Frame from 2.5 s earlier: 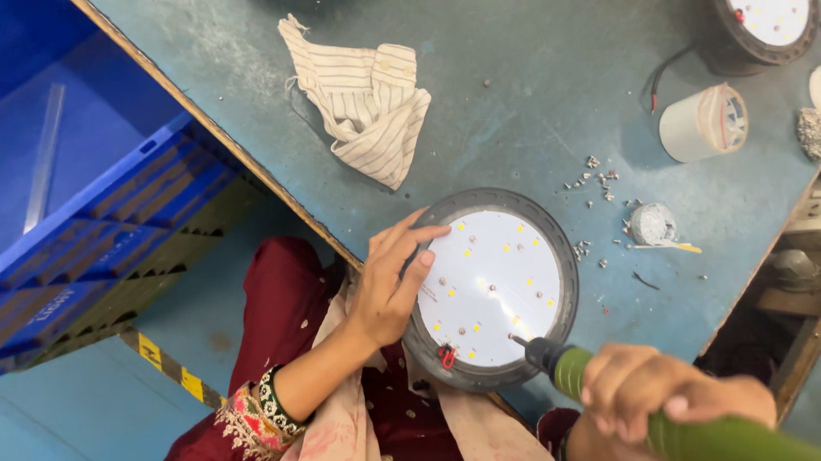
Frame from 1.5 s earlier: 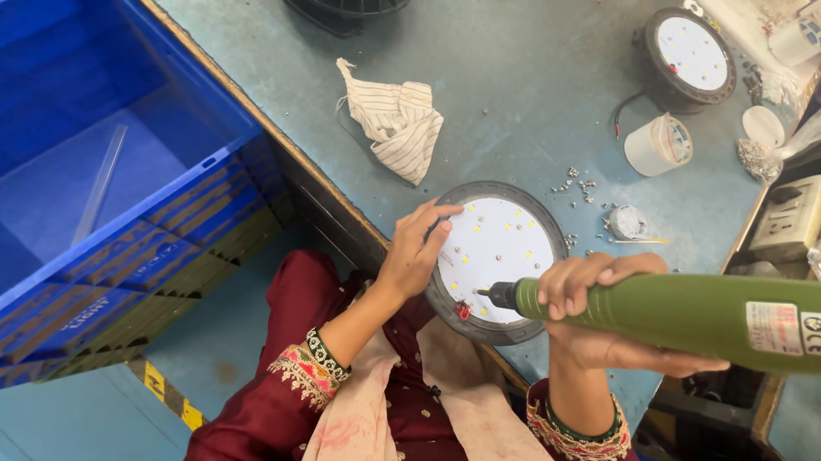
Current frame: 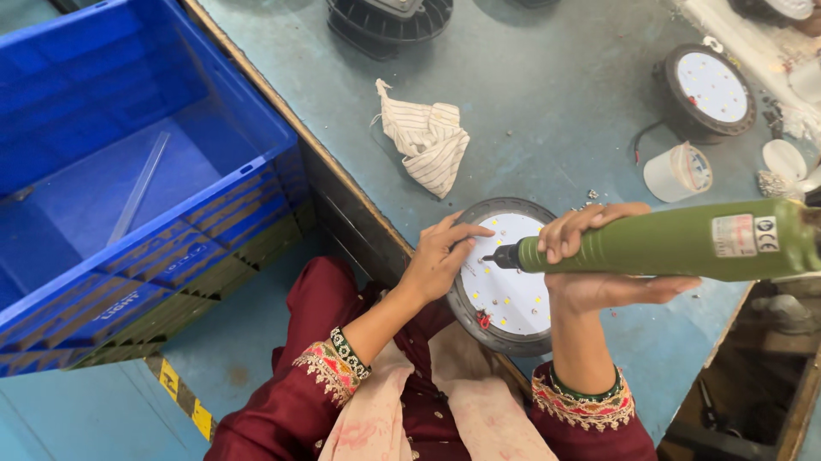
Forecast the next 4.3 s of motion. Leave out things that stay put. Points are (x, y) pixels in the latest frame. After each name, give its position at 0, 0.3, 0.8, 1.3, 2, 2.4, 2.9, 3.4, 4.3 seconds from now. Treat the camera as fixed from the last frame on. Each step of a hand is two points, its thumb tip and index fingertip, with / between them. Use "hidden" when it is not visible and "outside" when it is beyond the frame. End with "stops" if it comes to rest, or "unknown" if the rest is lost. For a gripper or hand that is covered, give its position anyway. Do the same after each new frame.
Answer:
green electric screwdriver: (661, 243) (665, 242) (625, 209) (648, 199) (674, 186) (662, 165) (653, 160) (733, 191) (711, 187)
right hand: (707, 300)/(595, 237) (713, 299)/(596, 234) (663, 249)/(554, 210) (704, 237)/(588, 201) (726, 230)/(615, 189) (707, 204)/(602, 178) (673, 206)/(590, 170) (760, 242)/(656, 190) (770, 230)/(642, 198)

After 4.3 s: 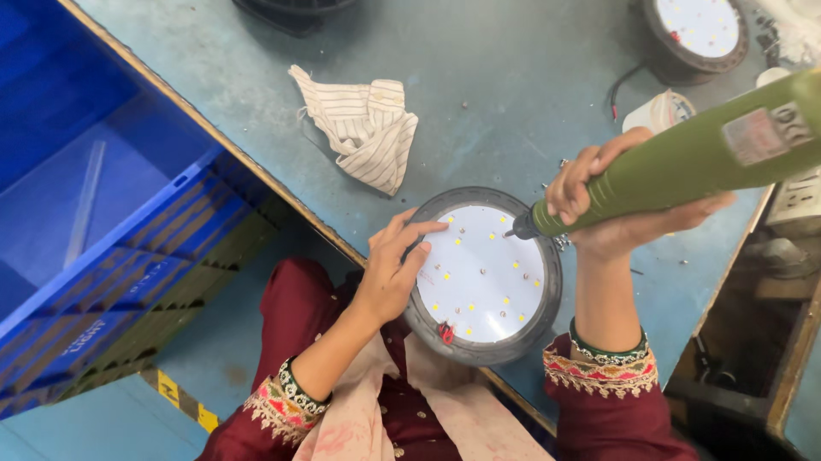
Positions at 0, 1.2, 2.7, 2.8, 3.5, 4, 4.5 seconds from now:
green electric screwdriver: (680, 164) (783, 298) (697, 318) (688, 322) (687, 337) (671, 349) (661, 332)
right hand: (750, 212)/(605, 181) outside/(705, 273) (782, 355)/(669, 293) (769, 373)/(672, 301) (754, 382)/(701, 327) (768, 446)/(657, 318) (756, 410)/(659, 308)

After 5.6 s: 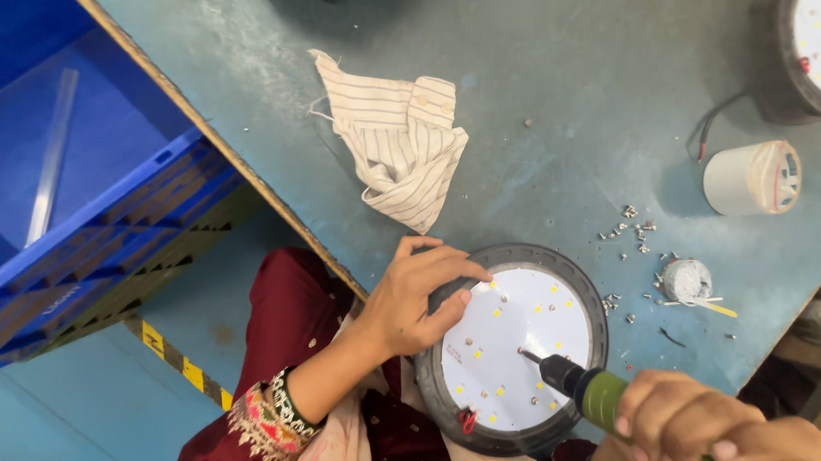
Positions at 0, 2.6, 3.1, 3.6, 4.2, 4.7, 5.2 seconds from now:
green electric screwdriver: (654, 420) hidden (621, 395) (687, 390) (800, 380) outside outside
white striped cloth: (398, 141) (398, 141) (398, 141) (398, 141) (398, 141) (395, 154) (545, 257)
left hand: (465, 298)/(479, 279) (472, 297)/(483, 265) (475, 293)/(484, 264) (472, 300)/(482, 260) (485, 279)/(493, 256) (436, 221)/(439, 169) (520, 339)/(571, 317)

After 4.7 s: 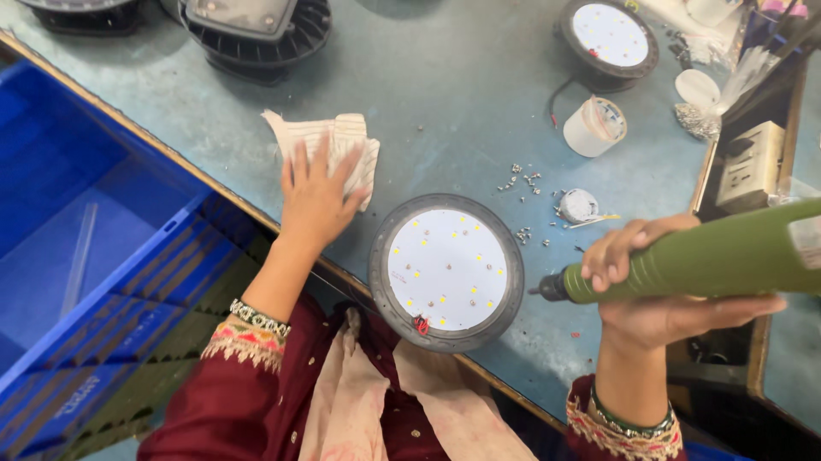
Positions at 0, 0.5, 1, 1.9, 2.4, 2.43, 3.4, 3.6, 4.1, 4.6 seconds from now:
green electric screwdriver: (699, 260) (734, 276) (730, 278) (737, 284) (691, 238) (686, 236) (647, 221) (655, 219) (735, 252) (809, 315)
white striped cloth: (328, 154) (452, 201) (487, 239) (385, 189) (416, 202) (416, 202) (418, 195) (417, 198) (406, 202) (406, 202)
left hand: (364, 188)/(355, 149) (450, 265)/(481, 237) (466, 301)/(495, 276) (388, 225)/(409, 200) (431, 245)/(442, 217) (431, 245)/(443, 217) (431, 246)/(443, 218) (430, 245)/(442, 218) (465, 263)/(472, 238) (490, 254)/(485, 249)
right hand: (791, 317)/(641, 262) (738, 324)/(636, 267) (729, 322)/(634, 262) (727, 319)/(649, 239) (739, 313)/(611, 251) (734, 311)/(607, 250) (718, 297)/(596, 247) (714, 288)/(590, 244) (779, 307)/(625, 251) (809, 360)/(680, 295)

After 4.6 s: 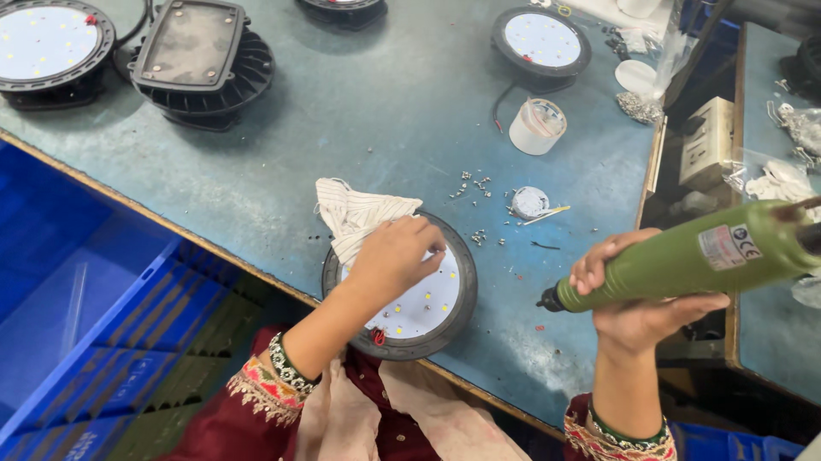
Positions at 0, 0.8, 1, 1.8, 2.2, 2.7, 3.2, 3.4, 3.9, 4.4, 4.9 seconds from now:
green electric screwdriver: (680, 262) (607, 90) stops
small metal screw: hidden hidden hidden hidden hidden hidden (505, 245) (513, 304) (508, 317) (497, 323) (487, 321)
left hand: (440, 259)/(434, 254) (500, 293)/(503, 297) (504, 296)/(507, 303) (510, 310)/(508, 315) (519, 320)/(517, 308) (489, 232)/(491, 229) (500, 254)/(500, 244) (503, 301)/(504, 297) (509, 318)/(505, 312) (494, 326)/(494, 318) (485, 329)/(481, 319)
right hand: (732, 313)/(616, 270) (575, 285)/(603, 265) (523, 308)/(539, 294) (527, 316)/(532, 305) (560, 339)/(560, 333) (547, 325)/(542, 320) (528, 307)/(522, 302) (523, 310)/(515, 306) (510, 321)/(506, 315) (506, 324)/(497, 319) (497, 322)/(488, 316)

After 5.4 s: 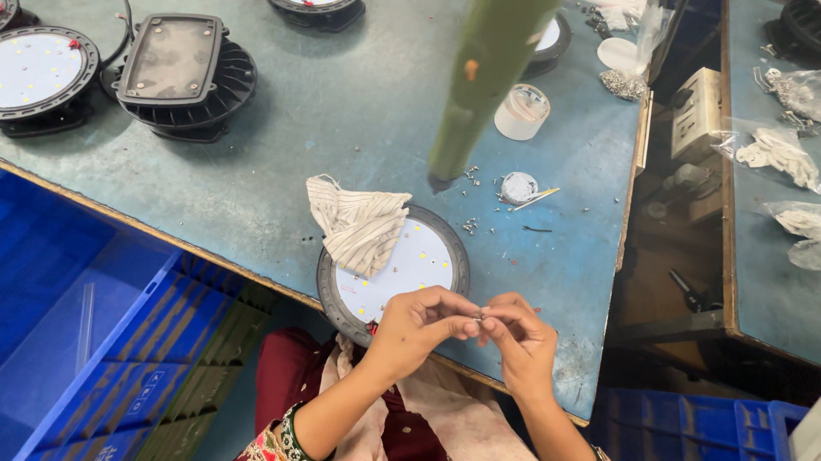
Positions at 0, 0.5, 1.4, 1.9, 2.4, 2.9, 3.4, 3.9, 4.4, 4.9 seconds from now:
green electric screwdriver: (488, 70) (488, 70) (488, 70) (488, 70) (502, 73) (575, 182) (576, 218) (573, 220) (578, 215) (584, 224)
white striped cloth: (358, 223) (358, 223) (358, 223) (358, 223) (358, 223) (358, 223) (358, 223) (358, 223) (358, 223) (336, 222)
small metal screw: (481, 319) (473, 325) (361, 320) (348, 310) hidden hidden hidden (435, 264) (433, 263) (438, 268)
left hand: (471, 323)/(475, 315) (461, 327)/(464, 319) (358, 321)/(359, 313) (344, 312)/(350, 305) (430, 264)/(433, 261) (434, 264)/(437, 265) (433, 269)/(436, 263) (432, 269)/(434, 261) (429, 271)/(433, 260) (406, 289)/(409, 257)
right hand: (487, 322)/(485, 315) (479, 329)/(478, 322) (375, 269)/(370, 234) (377, 266)/(388, 241) (477, 70)/(501, 24) (596, 218)/(545, 147) (584, 244)/(534, 192) (596, 240)/(529, 200) (601, 232)/(519, 201) (600, 241)/(511, 210)

